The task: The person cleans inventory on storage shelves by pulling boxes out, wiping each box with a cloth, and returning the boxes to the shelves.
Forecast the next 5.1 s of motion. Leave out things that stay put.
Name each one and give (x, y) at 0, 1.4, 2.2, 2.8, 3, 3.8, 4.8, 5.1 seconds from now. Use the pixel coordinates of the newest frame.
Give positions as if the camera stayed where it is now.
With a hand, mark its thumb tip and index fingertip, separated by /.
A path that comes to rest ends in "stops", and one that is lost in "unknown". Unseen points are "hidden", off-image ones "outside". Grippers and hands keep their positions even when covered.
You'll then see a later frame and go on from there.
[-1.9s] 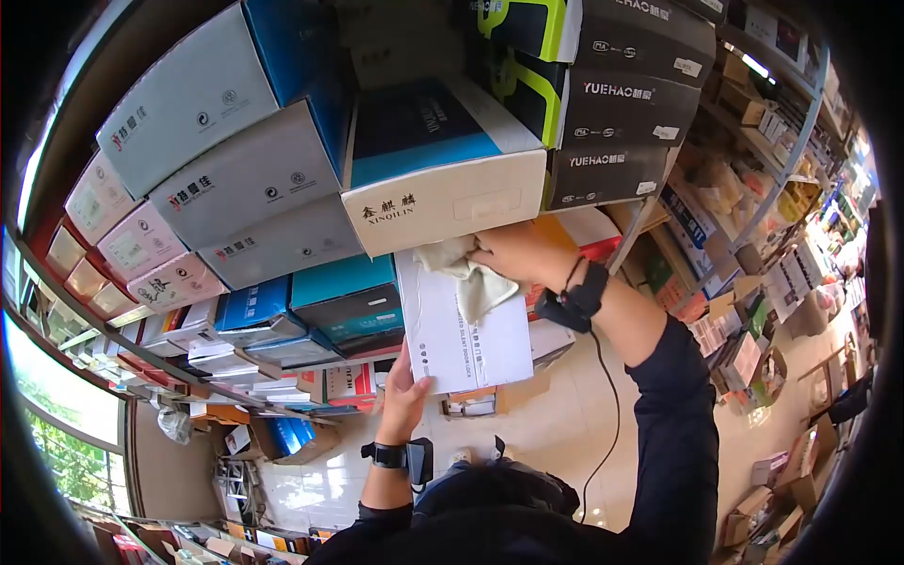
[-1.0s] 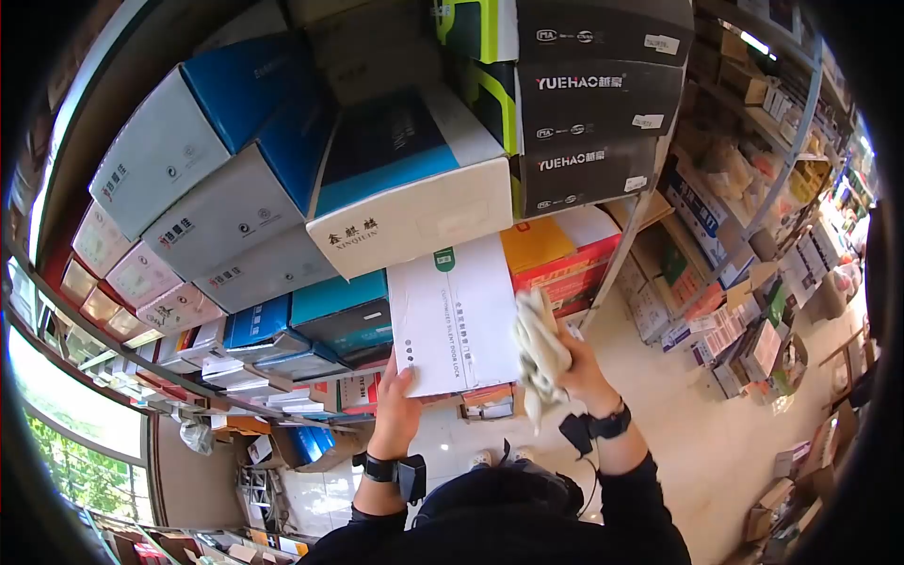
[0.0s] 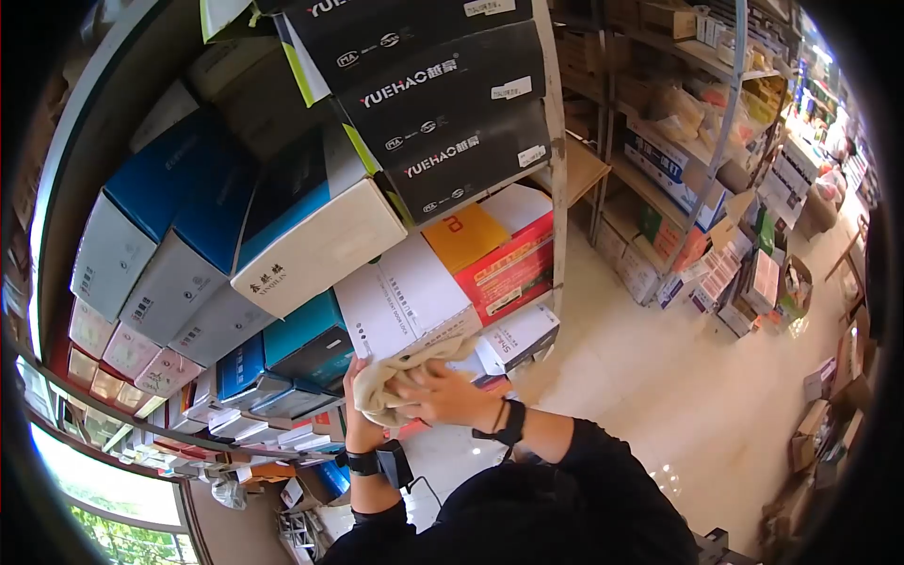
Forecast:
cream cleaning cloth: (395, 381) (482, 368) (466, 383) (394, 377) (394, 361) (472, 344) (485, 235) (470, 253)
white box with green label: (403, 304) (388, 289) stops
left hand: (372, 366)/(375, 353) (396, 376)/(377, 354) (408, 392)/(383, 372) (378, 356)/(369, 358) (372, 359)/(370, 356) (389, 385)/(393, 388) (468, 266)/(471, 237) (467, 287)/(468, 265)
right hand: (416, 397)/(405, 393) (483, 361)/(474, 303) (468, 380)/(475, 318) (410, 403)/(381, 405) (399, 387)/(374, 384) (470, 363)/(460, 354) (478, 257)/(475, 231) (476, 285)/(469, 258)

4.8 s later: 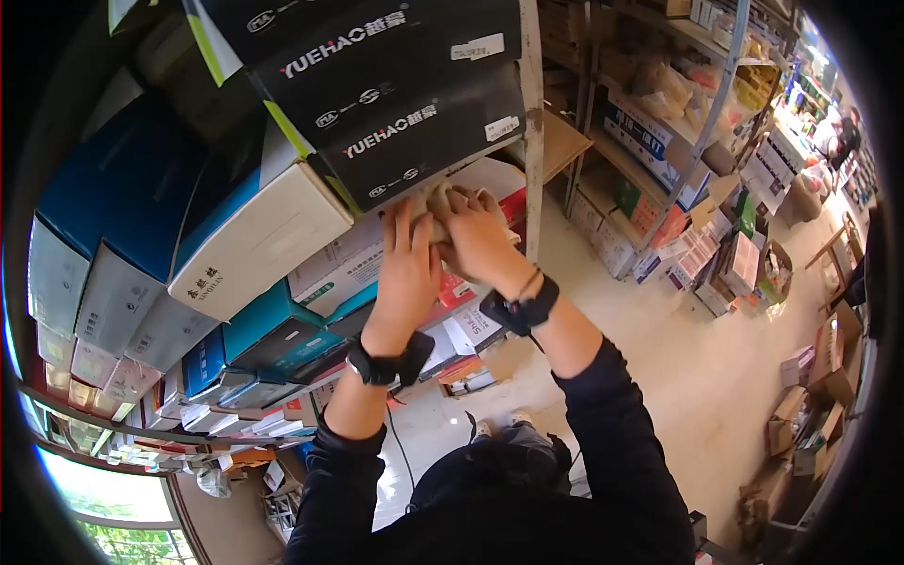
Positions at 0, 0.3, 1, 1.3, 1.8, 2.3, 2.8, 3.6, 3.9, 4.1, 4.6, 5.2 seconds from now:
cream cleaning cloth: (449, 215) (433, 235) (473, 290) (460, 264) (511, 303) (572, 171) (560, 218) (576, 236) (576, 235) (576, 235) (585, 224) (440, 246)
brown cardboard flap: (561, 144) (561, 144) (561, 144) (561, 144) (561, 144) (561, 144) (503, 128) (536, 124) (547, 132) stops
left hand: (430, 251)/(433, 219) (429, 274)/(430, 249) (464, 314)/(469, 309) (458, 312)/(467, 301) (457, 275)/(465, 263) (494, 214)/(498, 201) (453, 174)/(459, 163) (487, 141)/(491, 133) (437, 117)/(437, 108) (413, 116)/(412, 108) (406, 181)/(406, 173) (446, 282)/(423, 262)
right hand: (442, 239)/(438, 210) (440, 270)/(432, 241) (476, 303)/(471, 294) (472, 290)/(464, 271) (519, 313)/(516, 282) (582, 179)/(574, 150) (566, 220)/(553, 194) (585, 240)/(575, 211) (584, 240)/(573, 213) (583, 239)/(572, 209) (591, 230)/(583, 201) (479, 264)/(459, 236)

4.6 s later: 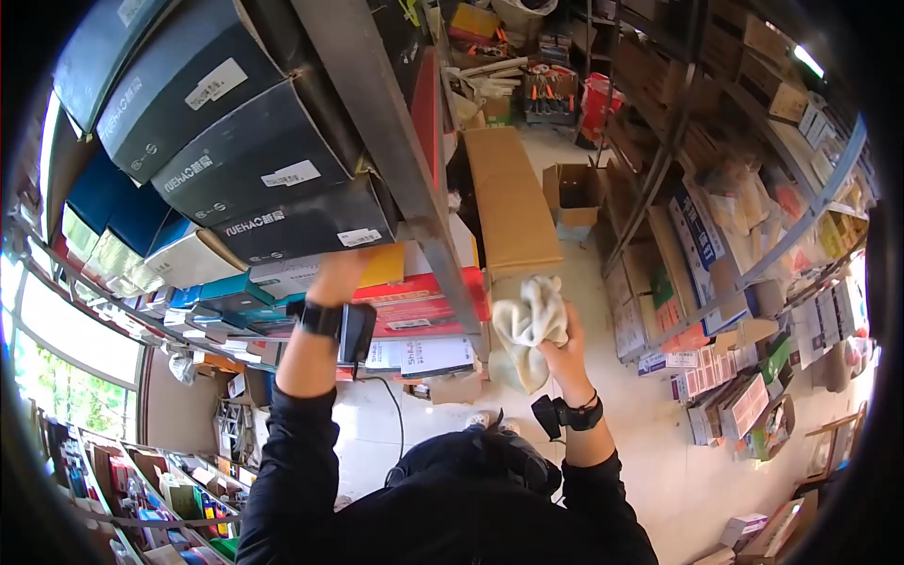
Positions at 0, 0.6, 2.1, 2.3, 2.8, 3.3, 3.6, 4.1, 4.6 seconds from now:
cream cleaning cloth: (527, 328) (340, 299) (336, 392) (328, 363) (320, 368) (322, 377) (328, 386) (339, 325) (345, 308)
cutter knife in clear packaging: hidden hidden (318, 318) (324, 304) (313, 315) (314, 321) (316, 322) (347, 288) (354, 365)
left hand: (359, 219)/(364, 209) (347, 326)/(336, 301) (305, 351)/(313, 327) (326, 360)/(328, 335) (343, 366)/(331, 342) (333, 376)/(329, 346) (336, 375)/(328, 344) (342, 365)/(355, 340) (350, 362)/(353, 335)
right hand: (529, 338)/(539, 303) (376, 326)/(351, 301) (359, 399)/(340, 394) (350, 371)/(324, 363) (343, 379)/(318, 370) (347, 388)/(325, 376) (351, 415)/(322, 404) (349, 357)/(326, 340) (359, 344)/(340, 319)

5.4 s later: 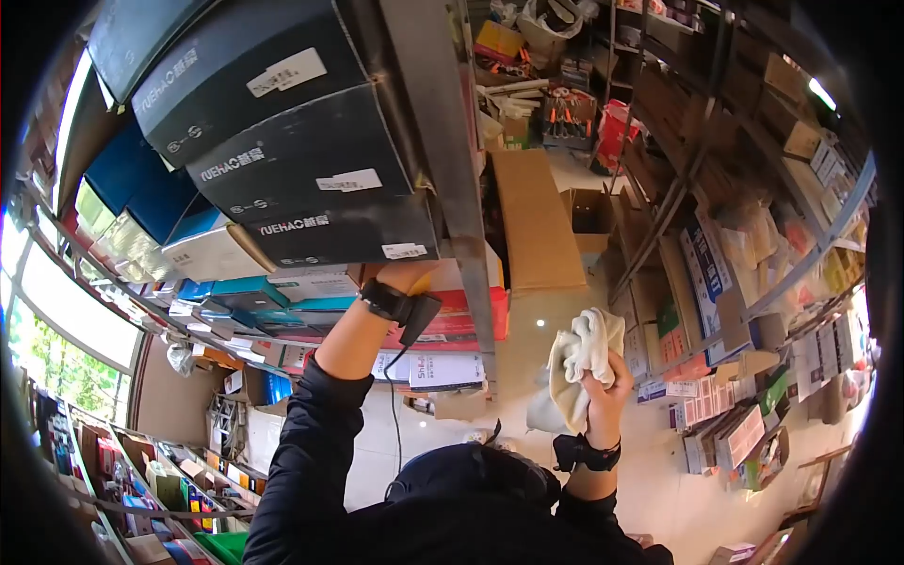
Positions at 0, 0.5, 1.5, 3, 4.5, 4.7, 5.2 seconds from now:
cream cleaning cloth: (579, 367) (524, 330) (475, 394) (443, 373) (430, 380) (478, 377) (423, 426)
white box with red heart: (448, 370) (448, 370) (448, 370) (391, 384) (391, 399) (394, 394) (366, 417)
left hand: (460, 246)/(471, 228) (439, 290)/(446, 274) (397, 386)/(396, 374) (368, 417)/(380, 386) (358, 424)/(372, 390) (358, 418)/(371, 391) (313, 428)/(338, 406)
right hand: (582, 372)/(593, 350) (515, 362)/(520, 344) (478, 401)/(482, 386) (418, 389)/(424, 373) (414, 394)/(411, 376) (466, 383)/(474, 373) (427, 430)/(434, 416)

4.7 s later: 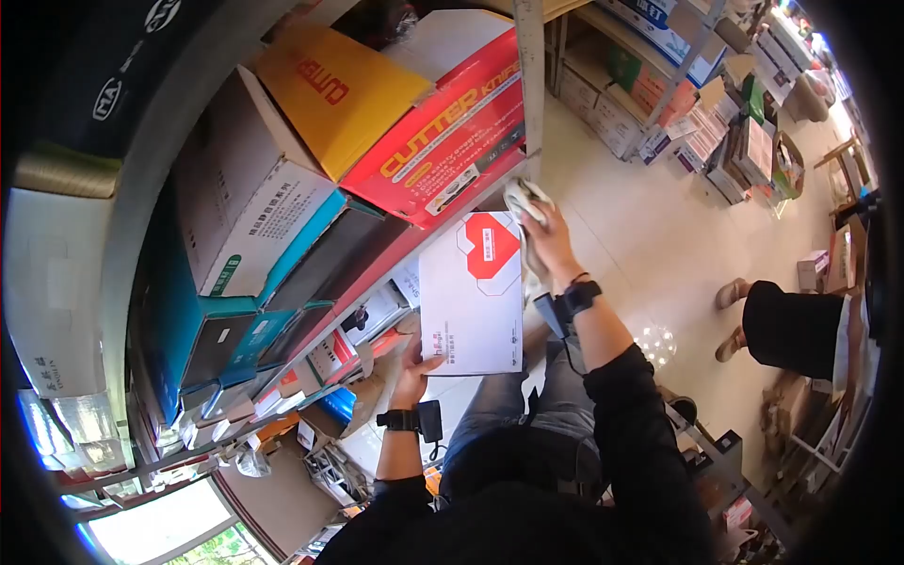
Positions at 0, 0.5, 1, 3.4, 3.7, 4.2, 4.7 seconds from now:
cream cleaning cloth: (527, 209) (525, 306) (545, 285) (467, 330) (525, 312) (516, 306) (498, 336)
white box with red heart: (472, 294) (463, 356) (478, 344) (501, 250) (490, 259) (482, 260) (490, 250)
left hand: (444, 364)/(429, 322) (411, 418)/(411, 371) (428, 409)/(429, 366) (478, 318)/(480, 295) (453, 307)/(465, 287) (500, 354)/(444, 298) (450, 360)/(434, 303)
right hand: (521, 225)/(519, 209) (534, 305)/(526, 285) (551, 282)/(546, 272) (473, 357)/(470, 339) (519, 316)/(573, 270) (497, 321)/(560, 266) (551, 272)/(535, 267)

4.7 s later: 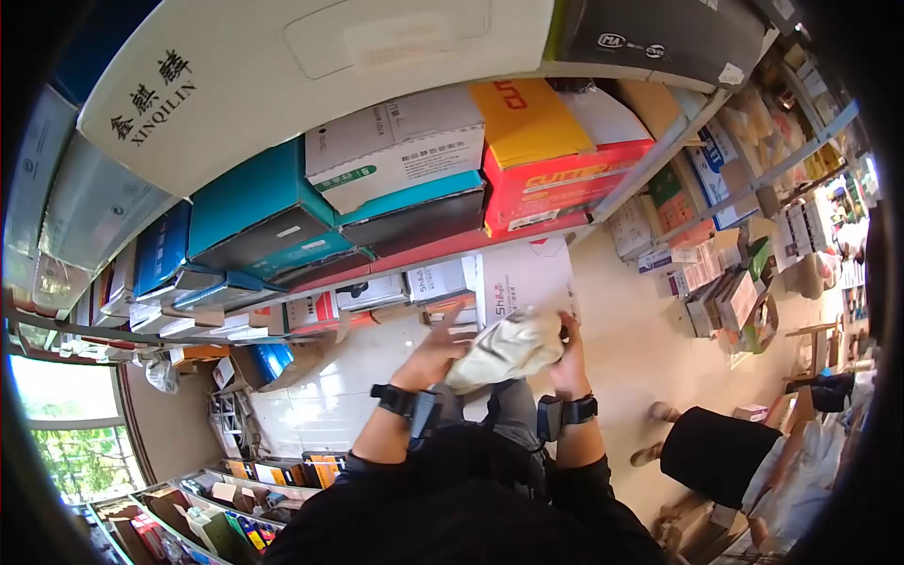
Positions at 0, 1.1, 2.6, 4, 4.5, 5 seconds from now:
cream cleaning cloth: (506, 350) (489, 289) (296, 401) (323, 382) (321, 410) (289, 394)
white box with red heart: (525, 280) (539, 292) (528, 258) (519, 264) stops
white and orange-red box: hidden hidden hidden (224, 340) (224, 340) (242, 334)
left hand: (463, 353)/(462, 301) (489, 313)/(477, 284) (303, 408)/(292, 394) (221, 336)/(222, 331) (233, 342)/(236, 320) (233, 318)/(254, 322)
right hand: (567, 317)/(553, 309) (590, 304)/(568, 307) (565, 257)/(546, 272) (326, 394)/(336, 377) (324, 419)/(335, 402) (291, 404)/(301, 383)

